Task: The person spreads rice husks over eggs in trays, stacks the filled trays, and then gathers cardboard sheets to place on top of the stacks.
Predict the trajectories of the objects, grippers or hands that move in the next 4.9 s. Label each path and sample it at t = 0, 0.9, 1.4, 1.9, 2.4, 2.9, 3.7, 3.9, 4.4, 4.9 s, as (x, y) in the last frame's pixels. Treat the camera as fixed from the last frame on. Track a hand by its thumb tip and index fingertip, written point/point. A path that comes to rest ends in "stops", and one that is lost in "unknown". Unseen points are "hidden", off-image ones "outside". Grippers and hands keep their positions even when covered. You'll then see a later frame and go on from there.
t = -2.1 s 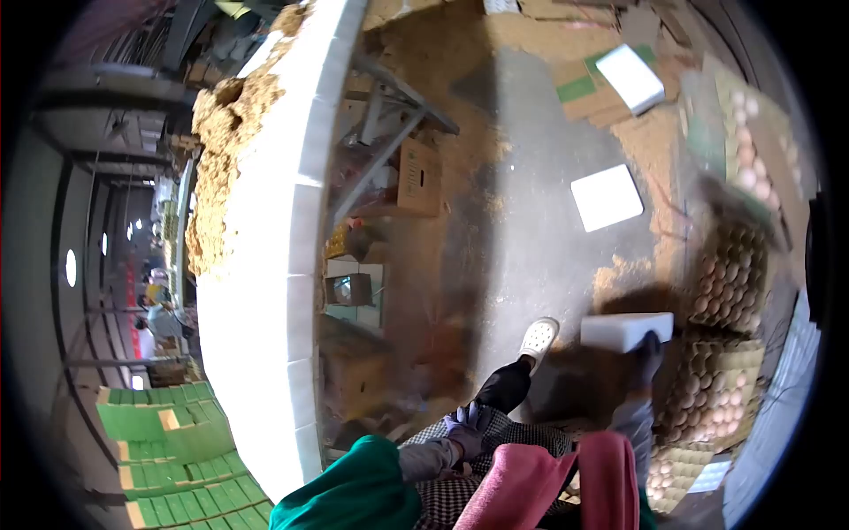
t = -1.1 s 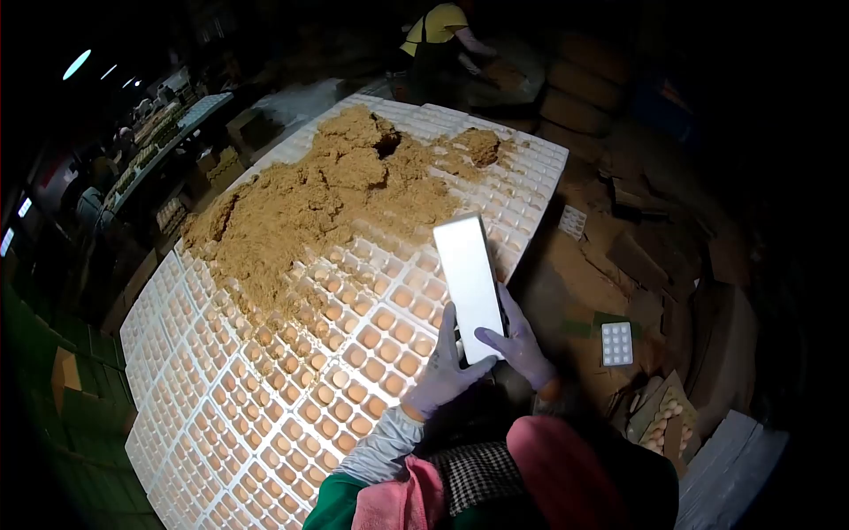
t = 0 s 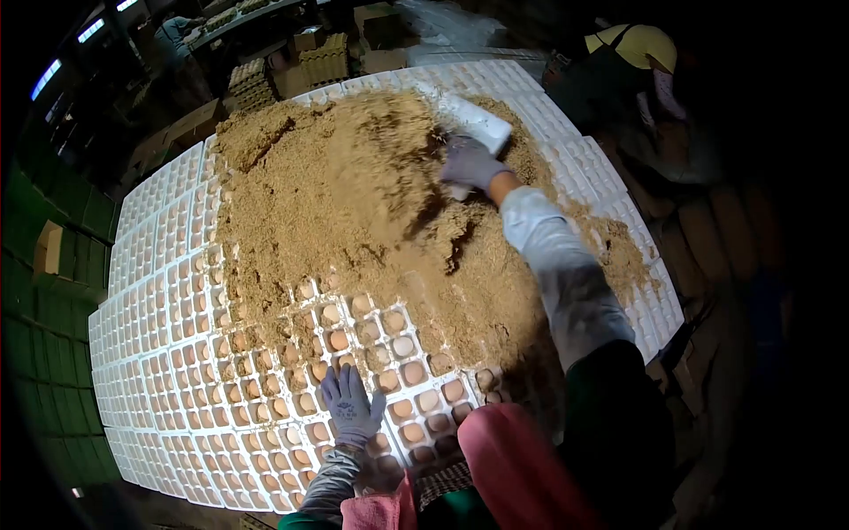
white foam egg tray: (471, 130) (566, 201) (393, 142) (236, 317) (485, 362) (179, 308) (230, 353) (177, 364) (285, 226) (129, 339)
left hand: (379, 396)/(352, 370) (291, 398)/(266, 378) (292, 397)/(265, 377) (241, 427)/(212, 403) (205, 436)/(179, 421) (196, 453)/(160, 424) (172, 448)/(168, 438) (164, 438)/(145, 423) (186, 454)/(186, 453) (173, 449)/(174, 445)
right hand: (443, 181)/(450, 162) (542, 203)/(573, 195) (371, 170)/(364, 145) (251, 372)/(238, 324) (449, 368)/(499, 354) (189, 356)/(187, 308) (211, 378)/(225, 360) (169, 400)/(172, 378) (265, 252)/(288, 213) (143, 373)/(132, 344)

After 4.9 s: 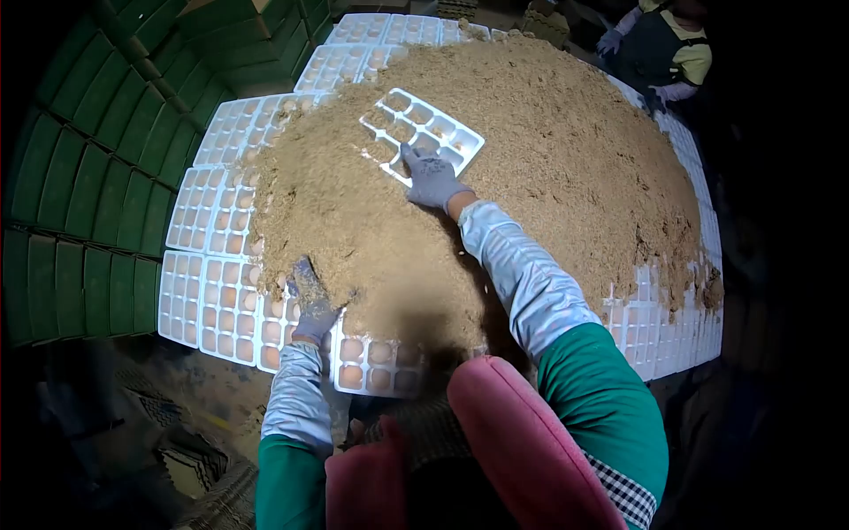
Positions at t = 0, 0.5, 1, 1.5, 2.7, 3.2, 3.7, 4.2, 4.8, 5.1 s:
white foam egg tray: (422, 139) (577, 300) (439, 222) (556, 147) (282, 241) (265, 123) (293, 99) (221, 138) (310, 210) (211, 255)
left hand: (347, 307)/(333, 302) (325, 273)/(318, 246) (298, 283)/(286, 250) (295, 277)/(292, 253) (236, 270)/(214, 232) (240, 149)/(224, 122) (236, 115)/(234, 101) (182, 234)/(176, 215) (218, 270)/(209, 247) (192, 313)/(173, 294)
right hand: (414, 187)/(408, 146) (539, 305)/(577, 295) (397, 268)/(436, 227) (515, 150)/(544, 139) (260, 283)/(283, 238) (246, 166)/(263, 128) (272, 134)/(293, 100) (216, 178)/(218, 145) (293, 250)/(316, 204) (208, 312)/(218, 262)

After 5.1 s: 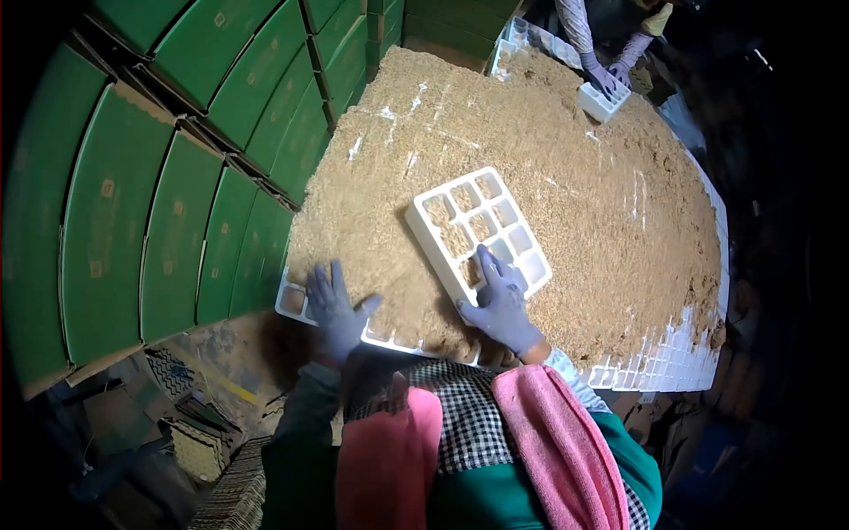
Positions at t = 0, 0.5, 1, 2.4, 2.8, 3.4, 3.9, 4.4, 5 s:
white foam egg tray: (480, 238) (447, 98) (398, 131) (528, 305) (575, 311) (653, 276) (452, 210) (609, 345) (580, 321)
left hand: (378, 295)/(338, 265) (374, 190)/(355, 158) (360, 228)/(348, 203) (459, 374)/(454, 339) (456, 312)/(445, 285) (414, 302)/(396, 276) (398, 287)/(369, 268) (551, 376)/(560, 355) (482, 326)/(476, 302)
right hand: (462, 304)/(486, 248) (435, 142)/(445, 102) (400, 185)/(395, 129) (525, 361)/(526, 317) (623, 325)/(595, 311) (631, 273)/(651, 268) (452, 268)/(440, 222) (602, 393)/(607, 363) (562, 368)/(570, 333)

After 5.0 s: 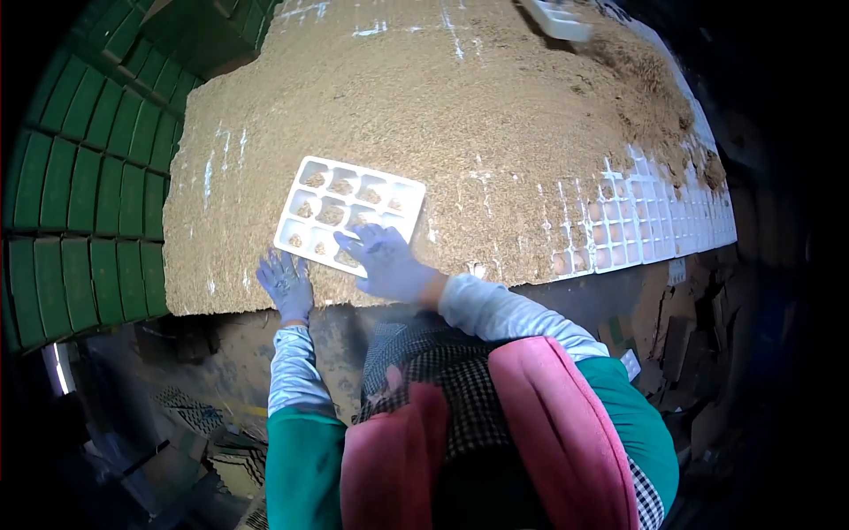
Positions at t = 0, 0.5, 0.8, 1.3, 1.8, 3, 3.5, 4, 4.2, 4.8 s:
white foam egg tray: (350, 216) (551, 123) (439, 170) (631, 214) (541, 151) (619, 112) (537, 221) (642, 212) (543, 235) (512, 248)
left hand: (300, 266)/(282, 247) (305, 261)/(288, 240) (460, 275)/(452, 243) (530, 281)/(524, 252) (538, 208)/(545, 172) (592, 128)/(615, 130) (538, 274)/(547, 236) (642, 257)/(651, 233) (563, 252)/(544, 230) (538, 260)/(514, 238)
right hand: (360, 279)/(342, 234) (522, 144)/(543, 121) (466, 223)/(442, 187) (626, 263)/(632, 225) (618, 209)/(624, 181) (638, 235)/(645, 230) (639, 238)/(646, 220) (678, 257)/(683, 245) (681, 272)/(687, 260) (680, 269)/(683, 256)

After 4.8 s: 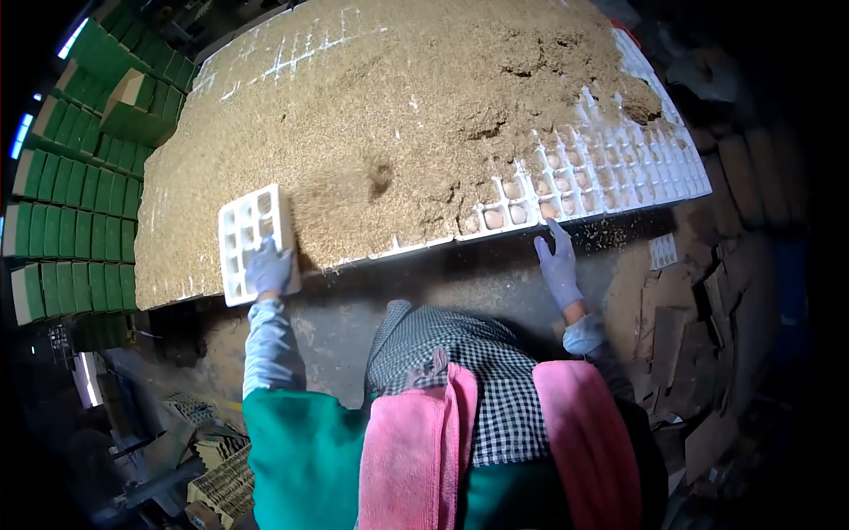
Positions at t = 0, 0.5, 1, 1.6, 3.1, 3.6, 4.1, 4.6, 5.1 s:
white foam egg tray: (257, 244) (282, 184) (300, 78) (349, 180) (445, 17) (506, 65) (592, 121) (433, 197) (569, 161)
left hand: (292, 251)/(271, 236) (319, 197)/(298, 176) (320, 89)/(314, 74) (375, 216)/(368, 185) (467, 32)/(460, 20) (504, 99)/(509, 81) (611, 156)/(606, 131) (468, 193)/(438, 185) (604, 192)/(585, 177)
right hand: (538, 240)/(550, 220) (436, 190)/(433, 168) (615, 273)/(638, 271) (608, 215)/(621, 202) (628, 169)/(639, 155) (632, 173)/(641, 159) (653, 189)/(656, 176) (689, 258)/(692, 250) (695, 242)/(695, 231)

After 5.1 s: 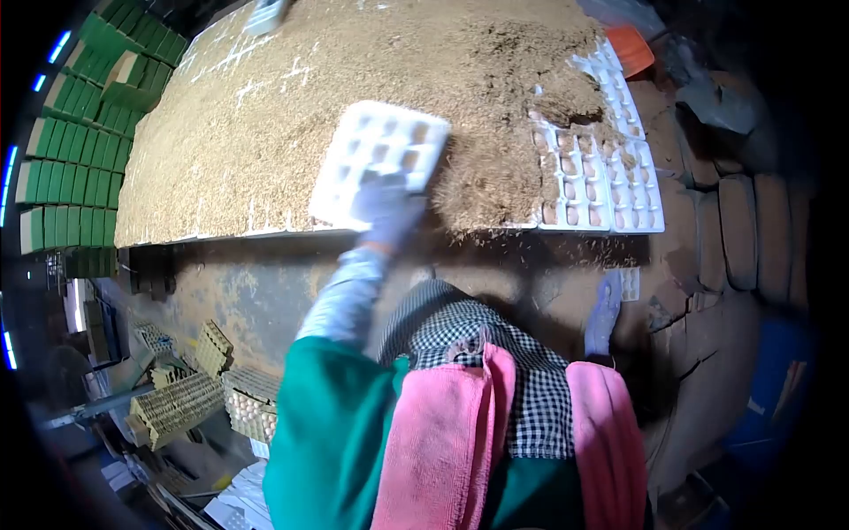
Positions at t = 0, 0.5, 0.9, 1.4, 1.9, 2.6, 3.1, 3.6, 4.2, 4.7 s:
white foam egg tray: (379, 166) (436, 119) (438, 56) (463, 11) (558, 10) (542, 44) (437, 82) (471, 75) (579, 61) (599, 44)
left hand: (425, 204)/(407, 184) (469, 152)/(455, 126) (481, 76)/(458, 57) (493, 27)/(481, 12) (581, 30)/(569, 17) (548, 71)/(545, 53) (461, 99)/(448, 77) (498, 96)/(476, 71) (590, 91)/(586, 74) (604, 71)/(605, 62)
right hand: (603, 289)/(612, 276) (599, 246)/(615, 229) (640, 194)/(657, 192) (657, 155)/(672, 154) (631, 113)/(643, 112) (635, 110)/(644, 109) (587, 145)/(587, 118) (603, 153)/(597, 132) (656, 169)/(669, 161) (655, 146)/(672, 137)

